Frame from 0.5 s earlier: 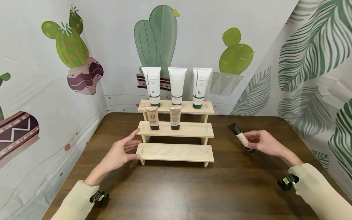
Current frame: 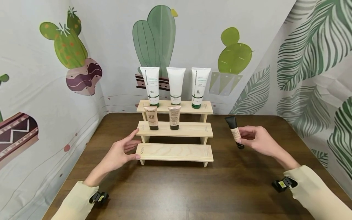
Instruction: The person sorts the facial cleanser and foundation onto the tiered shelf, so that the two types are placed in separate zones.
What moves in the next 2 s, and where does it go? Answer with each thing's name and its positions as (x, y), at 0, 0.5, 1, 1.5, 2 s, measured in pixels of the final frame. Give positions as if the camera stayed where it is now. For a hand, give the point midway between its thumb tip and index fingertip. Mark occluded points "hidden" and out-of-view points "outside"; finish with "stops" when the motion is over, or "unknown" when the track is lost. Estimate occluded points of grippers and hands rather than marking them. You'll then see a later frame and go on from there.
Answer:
black and beige foundation tube: (235, 133) (230, 125) (215, 118) (198, 116) (195, 117)
right hand: (237, 136) (230, 130) (213, 123) (197, 120) (194, 121)

